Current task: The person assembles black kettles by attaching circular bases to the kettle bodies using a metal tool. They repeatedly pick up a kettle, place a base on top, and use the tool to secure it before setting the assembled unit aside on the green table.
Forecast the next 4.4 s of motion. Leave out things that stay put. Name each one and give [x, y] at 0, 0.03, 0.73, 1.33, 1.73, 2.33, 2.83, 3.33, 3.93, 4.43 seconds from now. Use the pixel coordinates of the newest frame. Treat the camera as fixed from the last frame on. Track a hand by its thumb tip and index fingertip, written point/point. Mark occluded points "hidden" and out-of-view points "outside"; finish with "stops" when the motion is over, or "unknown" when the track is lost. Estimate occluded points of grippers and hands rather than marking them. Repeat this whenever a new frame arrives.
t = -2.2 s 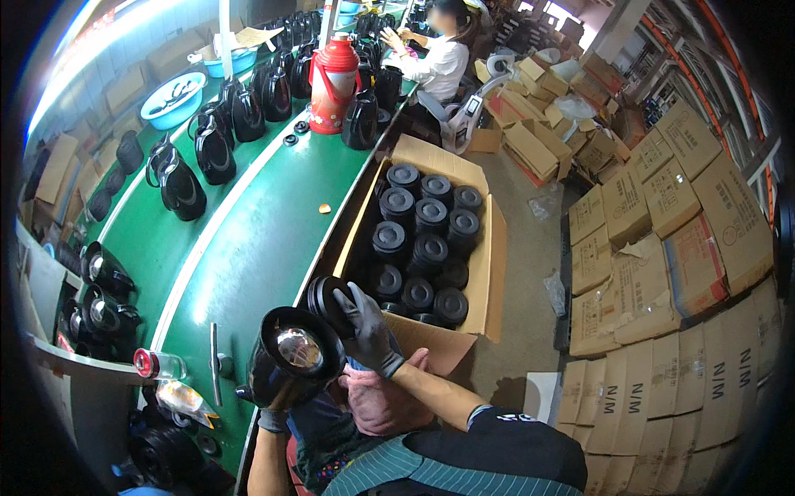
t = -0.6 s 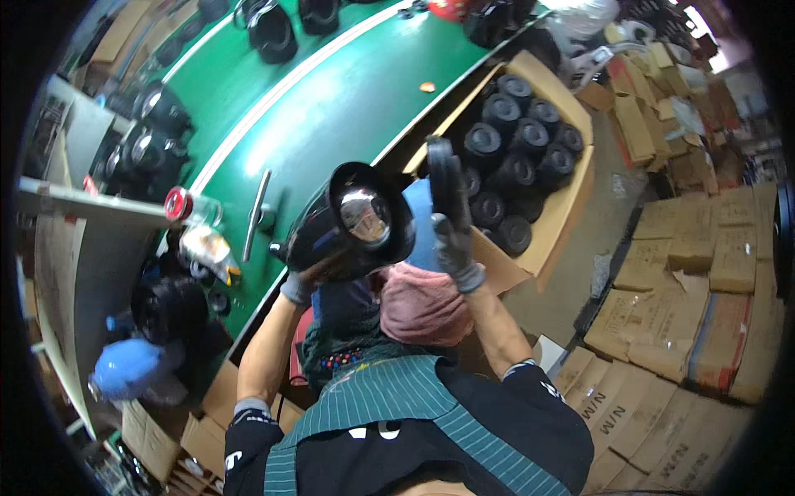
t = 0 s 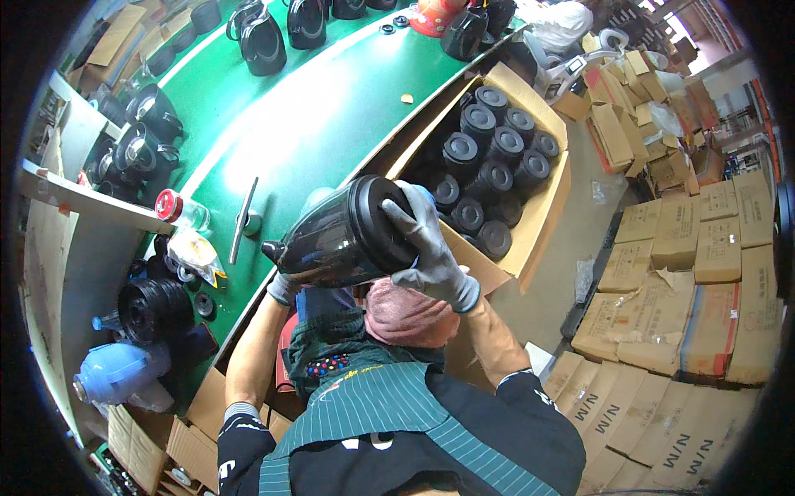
black kettle body: [335, 236] [335, 236] [341, 244] [334, 262] [340, 274] [323, 278] [340, 272] [360, 314] [370, 332] [370, 332]
round black kettle base: [385, 223] [386, 225] [407, 223] [400, 241] [408, 258] [390, 272] [413, 249] [352, 278] [371, 296] [374, 295]
metal T-handle tool: [246, 221] [246, 221] [246, 221] [246, 221] [246, 221] [246, 221] [246, 221] [246, 221] [361, 265] [360, 275]
left hand: [317, 248]/[327, 223] [318, 248]/[328, 223] [292, 251]/[284, 222] [283, 260]/[281, 236] [290, 267]/[292, 241] [281, 266]/[284, 248] [288, 271]/[279, 241] [265, 244]/[249, 224] [349, 299]/[351, 247] [385, 309]/[349, 239]
right hand: [383, 284]/[381, 203] [386, 285]/[383, 205] [411, 244]/[406, 206] [399, 226]/[379, 201] [397, 225]/[370, 212] [383, 292]/[381, 220] [394, 227]/[377, 197] [352, 296]/[351, 249] [407, 212]/[375, 202] [366, 220]/[342, 222]

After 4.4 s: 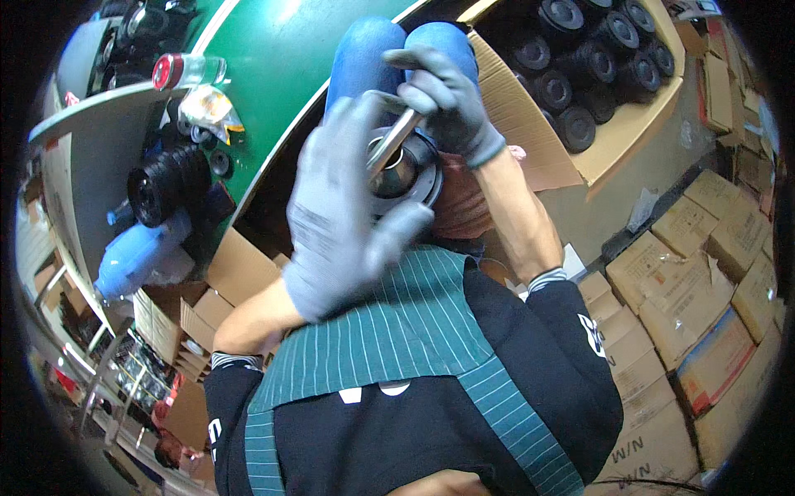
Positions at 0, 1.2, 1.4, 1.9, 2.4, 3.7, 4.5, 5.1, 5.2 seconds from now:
black kettle body: [404, 205] [404, 205] [388, 206] [387, 185] [392, 194] [376, 204] [376, 204] [388, 186] [382, 192]
round black kettle base: [410, 176] [366, 173] [387, 170] [383, 233] [379, 188] [374, 172] [381, 160] [416, 130] [410, 132]
metal T-handle tool: [390, 149] [280, 114] [287, 43] [263, 52] [262, 50] [353, 139] [361, 128] [271, 59] [272, 53]
left hand: [418, 205]/[378, 95] [360, 1]/[398, 23] [275, 50]/[287, 39] [274, 61]/[256, 54] [278, 57]/[265, 53] [290, 114]/[325, 97] [371, 93]/[375, 104] [293, 55]/[270, 53] [296, 57]/[273, 52]
right hand: [419, 67]/[384, 65] [393, 253]/[396, 204] [401, 233]/[413, 140] [412, 278]/[395, 233] [424, 253]/[389, 146] [416, 65]/[373, 62] [460, 131]/[468, 107] [451, 164]/[430, 106] [453, 167]/[433, 103]

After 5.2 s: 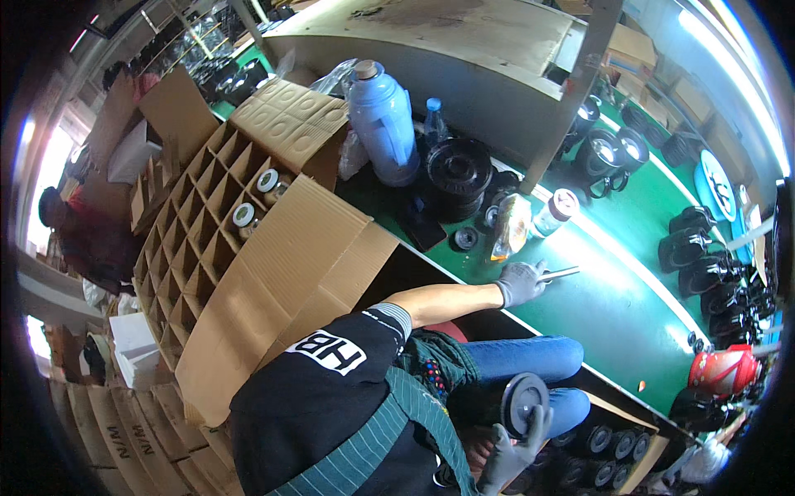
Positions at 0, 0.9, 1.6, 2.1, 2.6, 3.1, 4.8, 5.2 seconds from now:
black kettle body: [487, 404] [641, 293] [654, 227] stops
round black kettle base: [525, 405] [652, 329] hidden hidden hidden hidden hidden hidden
black kettle body: [630, 149] [630, 149] [632, 155] [694, 237] [606, 453] [508, 361] [549, 404] [534, 421]
round black kettle base: hidden hidden hidden hidden hidden hidden [553, 434] [528, 447]
left hand: [542, 286]/[543, 263] [615, 291]/[638, 271] [622, 153]/[628, 148] [650, 220]/[670, 220] [571, 289]/[586, 280] [475, 279]/[476, 288] [526, 333]/[544, 323] [514, 354]/[542, 347]
right hand: [503, 433]/[543, 410] [617, 376]/[608, 347] [603, 370]/[598, 344] [620, 341]/[650, 325] [540, 458]/[562, 465] [510, 459]/[531, 459] [537, 442]/[555, 424] [536, 435]/[557, 420]

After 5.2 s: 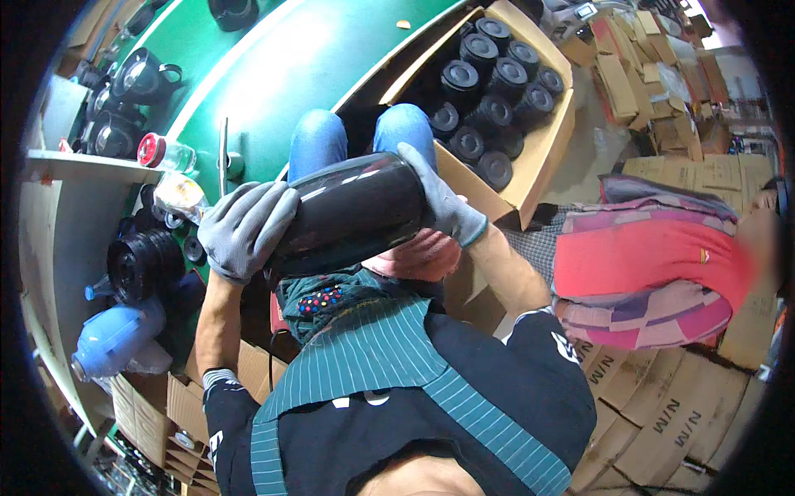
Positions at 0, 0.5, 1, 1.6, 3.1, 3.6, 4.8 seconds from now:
metal T-handle tool: [226, 161] [226, 161] [226, 161] [226, 161] [338, 183] [341, 204] [252, 138]
black kettle body: [345, 213] [365, 189] [320, 193] [368, 200] [352, 220] [352, 220] [344, 268]
round black kettle base: [419, 190] [424, 174] [401, 178] [404, 141] [362, 220] [346, 230] [344, 229]
left hand: [279, 220]/[272, 186] [263, 186]/[257, 155] [224, 196]/[268, 184] [335, 245]/[332, 218] [365, 233]/[339, 173] [326, 135]/[338, 184] [234, 155]/[247, 165]
right hand: [399, 182]/[391, 148] [386, 210]/[371, 130] [410, 219]/[404, 127] [401, 146]/[374, 122] [327, 146]/[305, 163] [421, 251]/[410, 258] [358, 280]/[354, 212]

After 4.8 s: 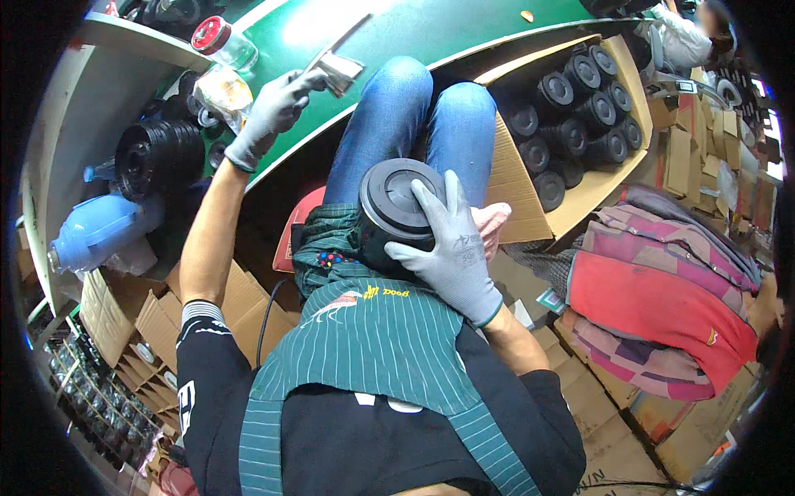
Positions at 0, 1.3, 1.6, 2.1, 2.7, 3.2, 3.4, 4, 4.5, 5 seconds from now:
metal T-handle tool: [333, 60] [401, 164] [402, 178] [327, 66] [310, 55] stops
black kettle body: [391, 242] [402, 239] [402, 239] [395, 236] [445, 57] outside outside outside stops
round black kettle base: [404, 198] [407, 198] [403, 203] [403, 199] [528, 51] hidden hidden hidden hidden hidden
black kettle body: outside outside outside outside outside outside outside outside [404, 47] [364, 184]
left hand: [307, 71]/[317, 87] [385, 165]/[365, 176] [387, 141]/[376, 144] [312, 103]/[309, 94] [346, 125]/[341, 78] outside outside outside [313, 82]/[329, 51] [329, 171]/[331, 131]
right hand: [396, 256]/[422, 185] [452, 106]/[423, 94] [485, 189]/[476, 216] [412, 253]/[419, 173] [547, 64]/[496, 49] [452, 27]/[412, 30] [456, 28]/[414, 31] [430, 15]/[405, 16] [444, 109]/[443, 81] [434, 274]/[456, 245]

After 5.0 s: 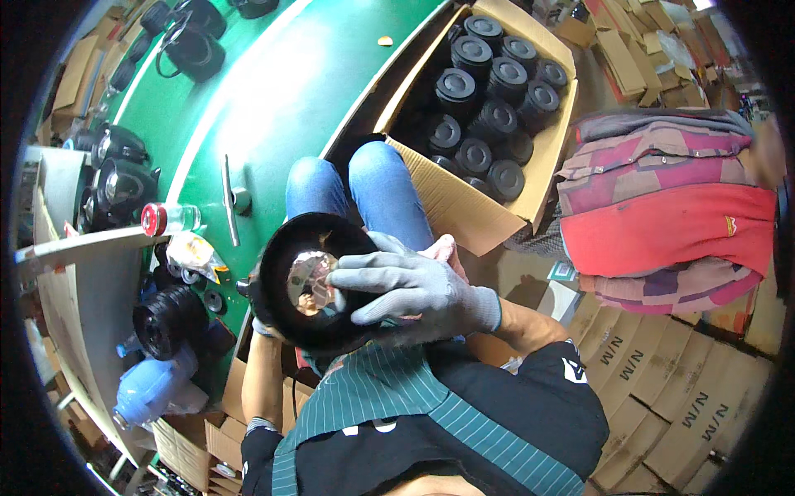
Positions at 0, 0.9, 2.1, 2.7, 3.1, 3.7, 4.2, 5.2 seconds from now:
metal T-handle tool: [232, 200] [232, 200] [232, 200] [232, 200] [232, 200] [232, 200] [232, 200] [326, 235]
black kettle body: [316, 283] [312, 236] [301, 287] [316, 283] [305, 280] [318, 283] [355, 297] [333, 301]
round black kettle base: hidden [430, 110] [373, 255] [393, 234] [384, 230] [401, 237] [346, 262] [327, 274]
left hand: [290, 282]/[279, 248] [277, 262]/[298, 240] [275, 272]/[268, 246] [273, 292]/[267, 265] [266, 282]/[257, 251] [276, 280]/[267, 249] [261, 243]/[231, 227] [437, 279]/[400, 216]
right hand: [376, 341]/[363, 320] [413, 134]/[444, 92] [379, 282]/[356, 191] [373, 205]/[352, 208] [370, 218]/[344, 197] [399, 220]/[363, 200] [357, 279]/[318, 248] [287, 197]/[271, 216]

